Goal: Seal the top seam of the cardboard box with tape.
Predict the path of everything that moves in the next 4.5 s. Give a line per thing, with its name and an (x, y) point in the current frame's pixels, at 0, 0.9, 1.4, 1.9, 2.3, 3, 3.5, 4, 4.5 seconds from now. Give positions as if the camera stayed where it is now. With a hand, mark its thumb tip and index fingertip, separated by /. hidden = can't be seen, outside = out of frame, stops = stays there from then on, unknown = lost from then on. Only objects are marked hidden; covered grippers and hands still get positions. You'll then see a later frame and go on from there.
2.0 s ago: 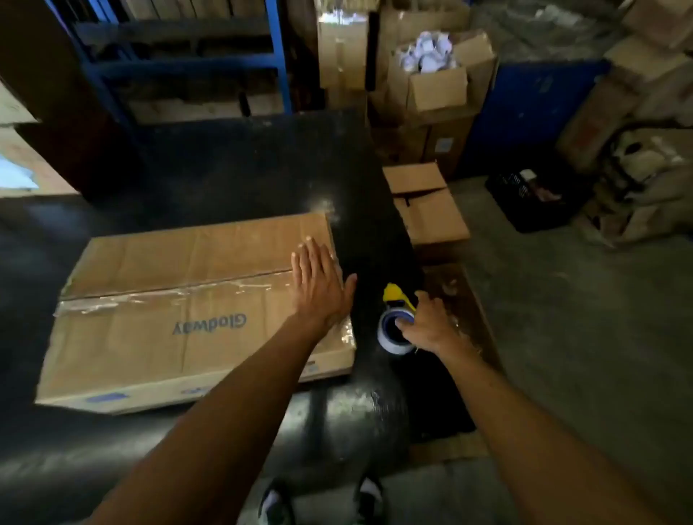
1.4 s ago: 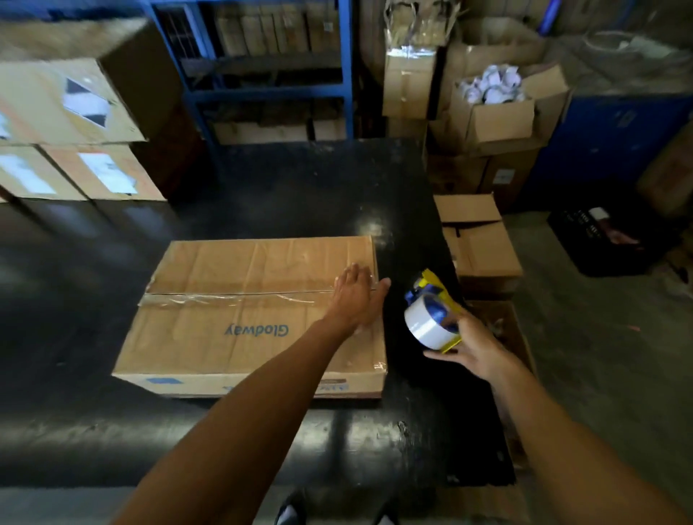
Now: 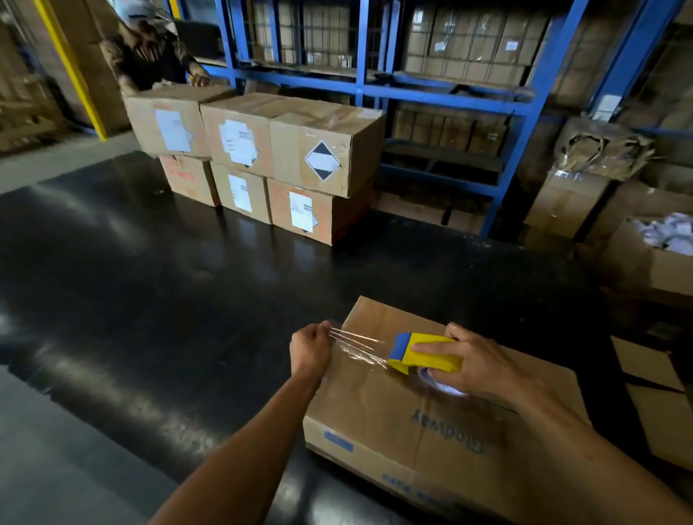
yellow and blue tape dispenser: (428, 359) (422, 363) (422, 366) (481, 386) (487, 388) (544, 412) (610, 435) (648, 446) (660, 463)
left hand: (326, 322)/(336, 334) (354, 329)/(341, 307) (354, 327)/(331, 329) (399, 336)/(375, 313) (428, 359)/(403, 331) (488, 411)/(473, 378) (492, 412)/(477, 377) (539, 453)/(524, 406) (546, 454)/(528, 405)
right hand: (430, 372)/(414, 347) (430, 371)/(406, 347) (427, 376)/(407, 350) (476, 392)/(456, 369) (475, 396)/(461, 370) (530, 417)/(509, 390) (605, 441)/(570, 414) (644, 459)/(610, 429) (660, 484)/(626, 452)

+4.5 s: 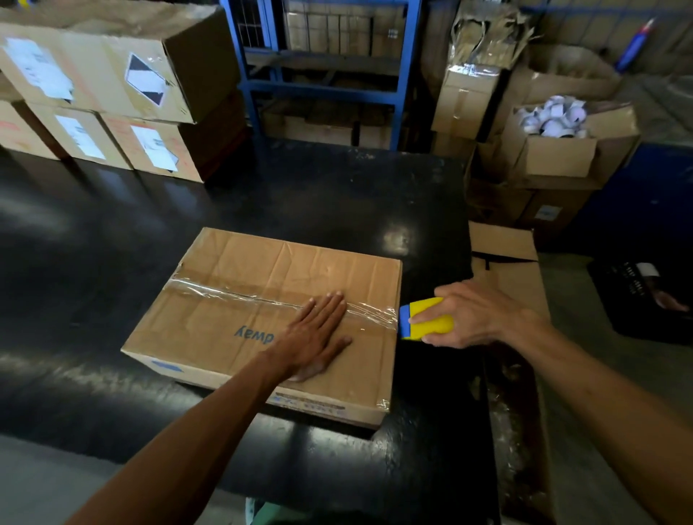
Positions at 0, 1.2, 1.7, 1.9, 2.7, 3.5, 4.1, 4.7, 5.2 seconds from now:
brown Glodway cardboard box: (276, 319) (265, 325) (255, 327) stops
yellow and blue tape dispenser: (430, 319) (280, 327) (230, 389) (198, 397) (206, 443) (211, 438) (222, 429) (275, 438) (276, 437)
left hand: (348, 335)/(343, 298) (243, 428)/(281, 366) (178, 347)/(224, 369) (171, 371)/(188, 376) (128, 419)/(129, 409) (163, 436)/(163, 400) (165, 426)/(183, 394) (193, 430)/(201, 387) (236, 420)/(250, 384)
right hand: (423, 336)/(412, 317) (264, 318)/(276, 294) (229, 417)/(229, 373) (199, 425)/(195, 378) (194, 484)/(202, 442) (195, 480)/(206, 441) (222, 485)/(217, 444) (275, 483)/(263, 441) (277, 482)/(262, 439)

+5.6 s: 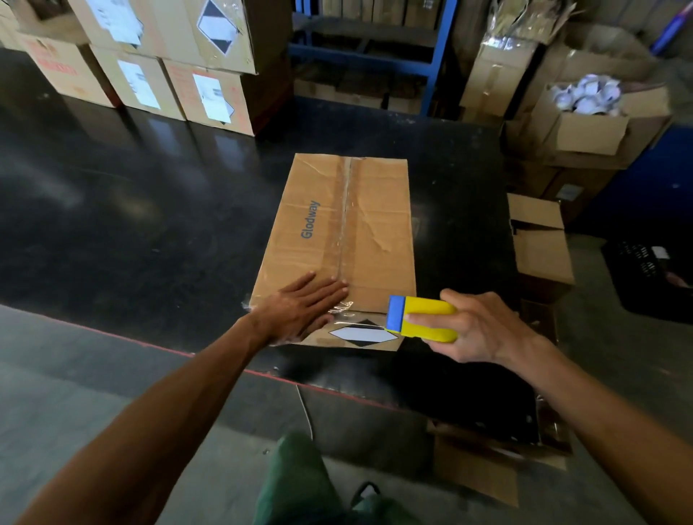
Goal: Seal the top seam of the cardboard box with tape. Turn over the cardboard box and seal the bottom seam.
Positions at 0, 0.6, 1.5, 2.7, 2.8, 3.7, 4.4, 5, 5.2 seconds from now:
brown Glodway cardboard box: (339, 247) (339, 247) (339, 247) (340, 248) (338, 247) (373, 257) (344, 244) (387, 242) (405, 247)
yellow and blue tape dispenser: (422, 319) (425, 315) (461, 323) (463, 275) (465, 269) (457, 259) (479, 247) (489, 258) (468, 256)
left hand: (329, 315)/(342, 287) (365, 316)/(376, 285) (366, 316)/(376, 284) (426, 302)/(387, 259) (423, 307)/(387, 262) (347, 297)/(339, 230) (380, 267)/(371, 239) (373, 315)/(396, 259) (392, 318)/(394, 268)
right hand: (429, 346)/(411, 318) (428, 336)/(412, 305) (464, 351)/(451, 317) (458, 271)/(457, 254) (461, 263)/(461, 249) (449, 248)/(452, 232) (475, 233)/(481, 221) (485, 245)/(492, 232) (463, 244)/(469, 230)

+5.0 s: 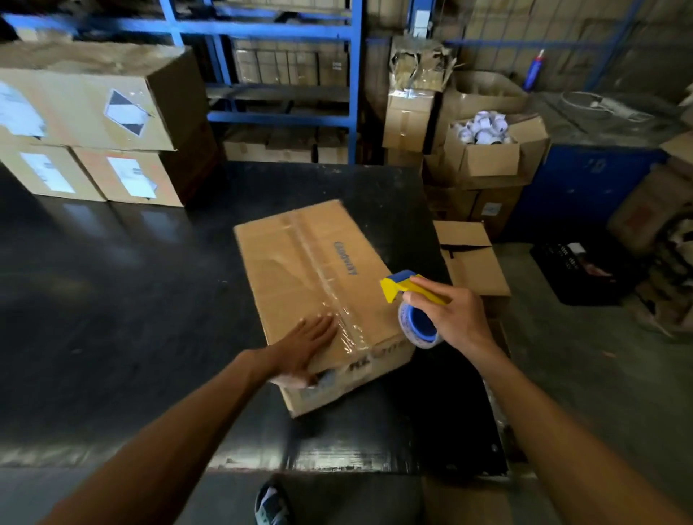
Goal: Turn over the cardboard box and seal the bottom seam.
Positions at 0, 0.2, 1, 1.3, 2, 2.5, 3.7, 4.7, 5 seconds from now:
brown Glodway cardboard box: (323, 301) (341, 303) stops
yellow and blue tape dispenser: (414, 305) (394, 308) (380, 325) (371, 329) (388, 349) (353, 361) (335, 364) (379, 360) (378, 360)
left hand: (320, 380)/(335, 317) (340, 380)/(334, 326) (328, 286)/(358, 312) (328, 306)/(347, 310) (304, 338)/(307, 344) (275, 364)/(270, 362) (283, 386)/(291, 354) (312, 380)/(323, 344) (304, 376)/(320, 345)
right hand: (407, 295)/(412, 280) (386, 299)/(391, 282) (375, 342)/(371, 308) (368, 344)/(362, 307) (390, 373)/(376, 338) (355, 384)/(339, 356) (344, 397)/(326, 372) (376, 382)/(368, 358) (375, 382)/(367, 358)

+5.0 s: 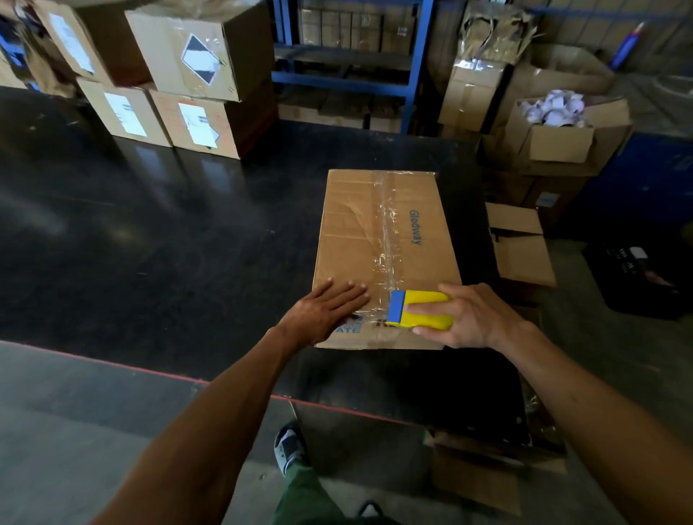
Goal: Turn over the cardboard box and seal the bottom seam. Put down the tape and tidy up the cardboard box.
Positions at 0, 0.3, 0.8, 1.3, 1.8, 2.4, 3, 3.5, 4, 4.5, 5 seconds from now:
yellow and blue tape dispenser: (420, 310) (436, 311) (451, 308) (459, 305) (491, 306) (466, 304) (491, 306) (508, 308) (476, 324) (506, 321) (490, 343)
left hand: (344, 319)/(363, 293) (344, 318)/(361, 293) (384, 318)/(398, 292) (383, 313)/(397, 289) (399, 312)/(407, 289) (391, 312)/(407, 290) (391, 311)/(405, 289) (419, 312)/(428, 292) (416, 318)/(424, 296) (457, 292)/(427, 260) (453, 289)/(422, 261)
right hand: (416, 328)/(409, 308) (434, 332)/(424, 308) (443, 325)/(430, 303) (453, 330)/(442, 304) (486, 329)/(470, 301) (466, 330)/(446, 300) (494, 335)/(476, 303) (507, 336)/(491, 306) (480, 361)/(465, 334) (491, 323)/(492, 302) (497, 337)/(491, 347)

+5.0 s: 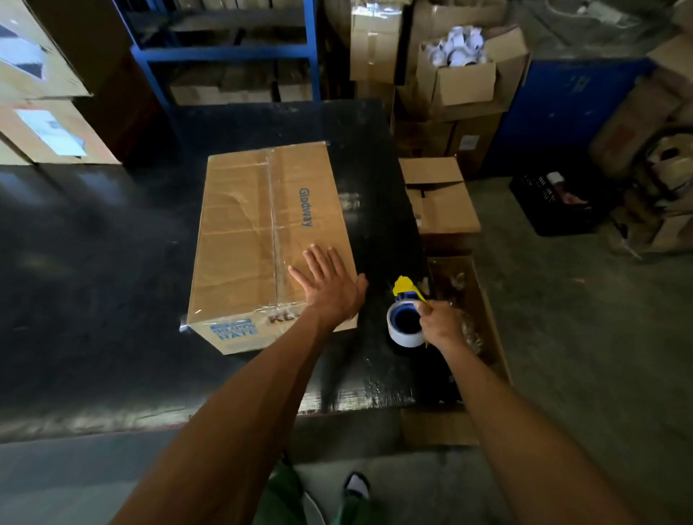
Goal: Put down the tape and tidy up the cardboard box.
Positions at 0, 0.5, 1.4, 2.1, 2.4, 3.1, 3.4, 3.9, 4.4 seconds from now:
brown Glodway cardboard box: (271, 244) (271, 244) (219, 240) (218, 223) (218, 222) (214, 225) (220, 233) (211, 235) (189, 246)
yellow and blue tape dispenser: (408, 316) (406, 327) (377, 316) stops
left hand: (361, 270)/(327, 247) (362, 274)/(328, 249) (215, 323)/(187, 265) (193, 288)/(190, 239) (199, 283)/(189, 236) (247, 252)/(196, 233) (218, 245)/(178, 221) (198, 249)/(166, 224) (204, 259)/(183, 230)
right hand: (420, 305)/(417, 314) (410, 301)/(418, 299) (240, 273)/(257, 245) (238, 264)/(273, 230) (248, 255)/(276, 225) (272, 250)/(304, 222) (264, 266)/(285, 246) (248, 277)/(280, 260) (221, 310)/(269, 283)

